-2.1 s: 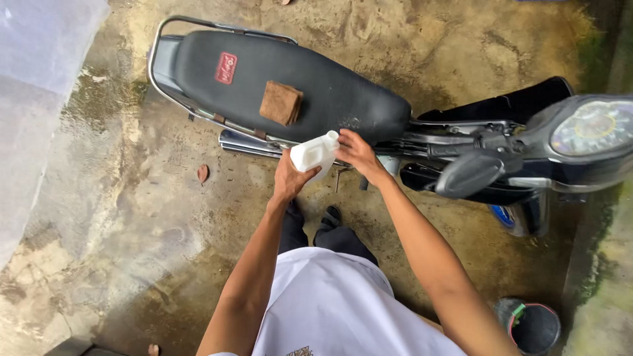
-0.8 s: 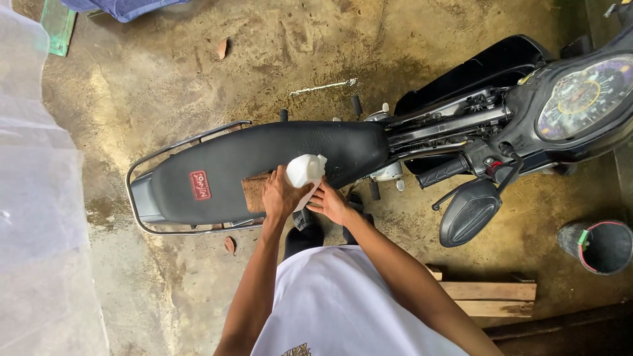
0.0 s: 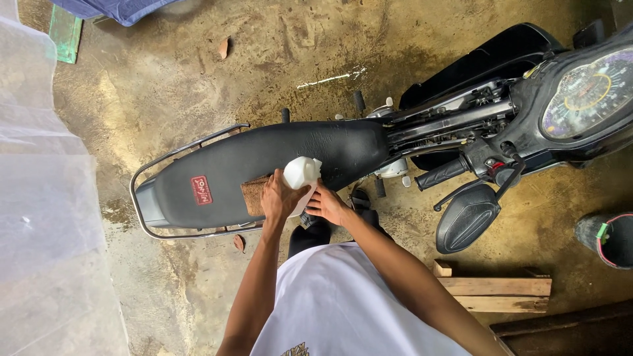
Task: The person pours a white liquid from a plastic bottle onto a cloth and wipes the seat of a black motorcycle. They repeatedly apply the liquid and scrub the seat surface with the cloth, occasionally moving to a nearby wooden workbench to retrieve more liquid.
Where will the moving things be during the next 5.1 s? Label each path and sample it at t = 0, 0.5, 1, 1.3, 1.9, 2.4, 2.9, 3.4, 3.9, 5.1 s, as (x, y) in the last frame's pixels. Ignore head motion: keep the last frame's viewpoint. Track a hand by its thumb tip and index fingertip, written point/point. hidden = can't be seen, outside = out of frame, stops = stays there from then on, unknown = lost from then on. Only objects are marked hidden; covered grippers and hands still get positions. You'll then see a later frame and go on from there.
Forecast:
white plastic bottle: (302, 178) (300, 179) (298, 180) (296, 182) (284, 183) (283, 198) (331, 225) (429, 315) outside outside
left hand: (307, 189)/(286, 177) (305, 189)/(283, 178) (306, 191)/(283, 180) (303, 193)/(279, 182) (295, 200)/(274, 180) (295, 216)/(280, 190) (335, 240)/(324, 210) (426, 333)/(422, 299) outside outside
right hand: (318, 177)/(307, 185) (316, 176)/(306, 186) (315, 179)/(305, 190) (312, 178)/(306, 189) (297, 188)/(301, 175) (284, 204)/(287, 178) (336, 238)/(349, 211) outside/(471, 348) outside outside

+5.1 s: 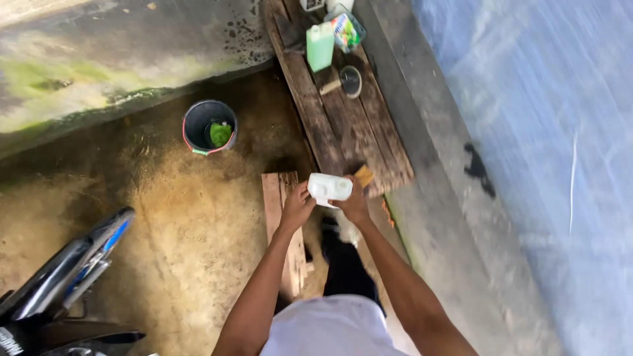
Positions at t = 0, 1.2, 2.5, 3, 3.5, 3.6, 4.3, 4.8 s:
white plastic bottle: (329, 189) (336, 143) hidden hidden hidden hidden hidden hidden
left hand: (315, 202)/(309, 182) (322, 167)/(306, 146) outside outside outside outside outside outside
right hand: (326, 202)/(344, 176) (340, 154)/(349, 125) outside outside outside outside outside outside

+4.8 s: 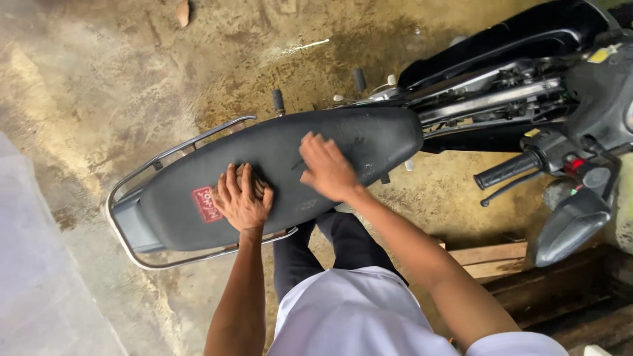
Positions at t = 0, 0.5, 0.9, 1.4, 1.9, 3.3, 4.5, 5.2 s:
folded brown cloth: (249, 188) (245, 188) (245, 189) (247, 187) (251, 188) (247, 190) (181, 206) (171, 210)
left hand: (265, 188)/(249, 165) (261, 189)/(245, 168) (261, 189)/(245, 167) (260, 187)/(245, 164) (265, 185)/(250, 163) (263, 184)/(250, 164) (195, 213)/(181, 190) (185, 222)/(170, 198)
right hand: (300, 172)/(302, 142) (311, 123)/(331, 123) (262, 139)/(265, 124) (288, 162)/(303, 129) (360, 140)/(379, 120) (368, 152)/(399, 151) (237, 213)/(244, 183) (286, 158)/(301, 139)

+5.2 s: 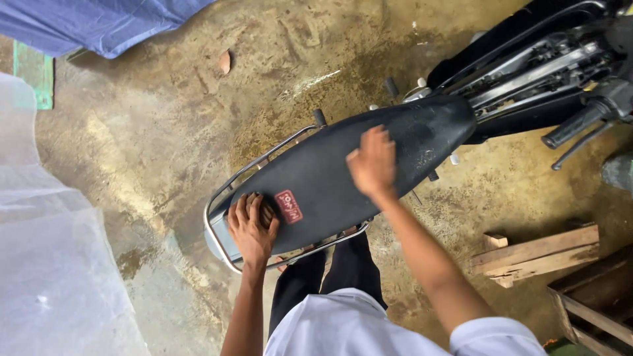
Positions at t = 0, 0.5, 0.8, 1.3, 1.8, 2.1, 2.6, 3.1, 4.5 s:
folded brown cloth: (259, 213) (250, 218) (236, 235) (199, 262) (229, 238) (245, 238) (229, 249) (233, 255) (267, 264)
left hand: (276, 219)/(262, 198) (264, 226)/(253, 203) (251, 242)/(238, 219) (216, 263)/(199, 244) (245, 243)/(233, 221) (260, 245)/(249, 223) (245, 253)/(232, 231) (248, 258)/(237, 235) (228, 268)/(259, 229)
right hand: (354, 151)/(366, 132) (305, 187)/(311, 158) (261, 187)/(263, 165) (328, 138)/(337, 121) (335, 172)/(341, 151) (296, 152)/(306, 136) (339, 148)/(352, 129) (350, 194)/(351, 174) (349, 199)/(310, 175)

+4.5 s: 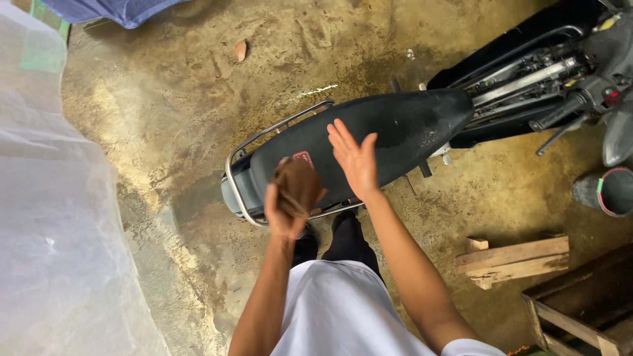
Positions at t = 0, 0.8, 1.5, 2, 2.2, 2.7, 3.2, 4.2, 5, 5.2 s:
folded brown cloth: (297, 187) (309, 186) (472, 234) (629, 322) outside outside outside outside outside outside
left hand: (267, 178)/(289, 160) (283, 174)/(305, 165) (434, 216)/(447, 220) (609, 288)/(616, 301) outside outside outside outside outside outside
right hand: (377, 132)/(339, 117) (329, 204)/(323, 187) (479, 258)/(478, 230) outside outside outside outside outside outside outside

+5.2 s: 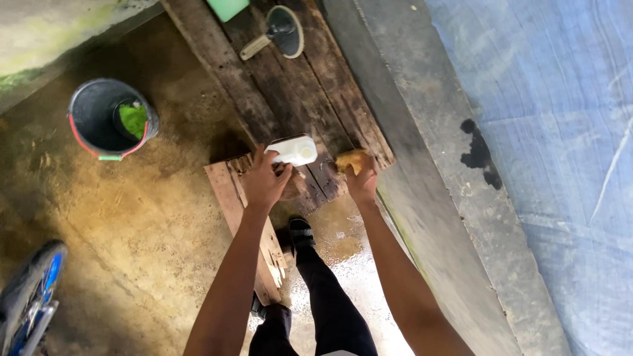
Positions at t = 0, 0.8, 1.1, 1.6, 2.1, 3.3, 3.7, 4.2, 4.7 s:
white plastic bottle: (292, 151) (221, 301) outside outside outside outside outside outside outside
folded brown cloth: (285, 185) (241, 340) outside outside outside outside outside outside outside
yellow-brown scrub brush: (350, 161) (348, 174) (348, 174) hidden hidden hidden hidden hidden hidden
left hand: (288, 163)/(276, 155) (223, 336)/(222, 327) outside outside outside outside outside outside outside
right hand: (348, 165)/(356, 152) (230, 292)/(231, 285) outside outside outside outside outside outside outside

